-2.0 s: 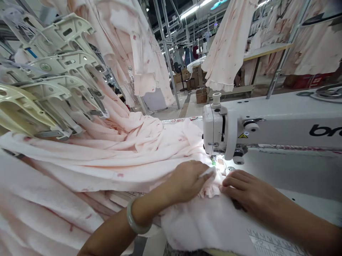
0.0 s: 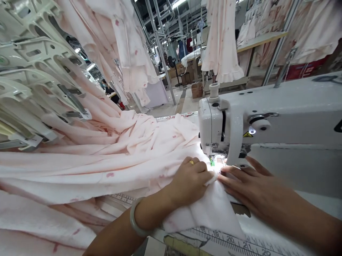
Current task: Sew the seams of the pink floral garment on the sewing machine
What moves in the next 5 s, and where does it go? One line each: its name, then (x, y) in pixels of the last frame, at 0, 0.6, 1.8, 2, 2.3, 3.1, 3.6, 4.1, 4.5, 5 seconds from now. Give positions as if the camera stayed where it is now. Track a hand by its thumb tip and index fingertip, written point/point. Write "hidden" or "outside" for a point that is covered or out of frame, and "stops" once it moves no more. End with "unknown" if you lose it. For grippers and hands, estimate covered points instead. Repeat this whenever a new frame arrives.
pink floral garment: (157, 159) (157, 158) (158, 155) (157, 155) (156, 157) (154, 155) (155, 153) (157, 149) stops
left hand: (206, 178)/(208, 179) (216, 180)/(211, 174) (208, 174)/(210, 171) (207, 175)/(210, 172) (202, 183)/(204, 186) (195, 182)/(203, 181) (211, 188)/(208, 190) (208, 180)/(213, 178) (211, 179)/(211, 180) (214, 179)/(214, 183)

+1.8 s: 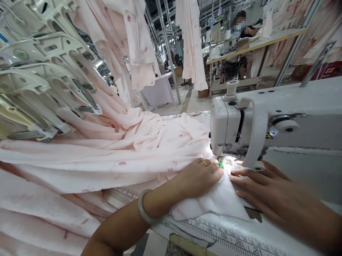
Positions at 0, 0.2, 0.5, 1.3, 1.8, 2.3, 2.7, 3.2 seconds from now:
pink floral garment: (165, 153) (164, 153) (164, 155) (161, 153) (162, 151) (164, 147) stops
left hand: (216, 175)/(218, 172) (215, 176)/(218, 173) (211, 184)/(212, 187) (203, 182)/(211, 182) (219, 190)/(216, 191) (216, 181)/(221, 180) (219, 180)/(219, 182) (223, 181)/(222, 184)

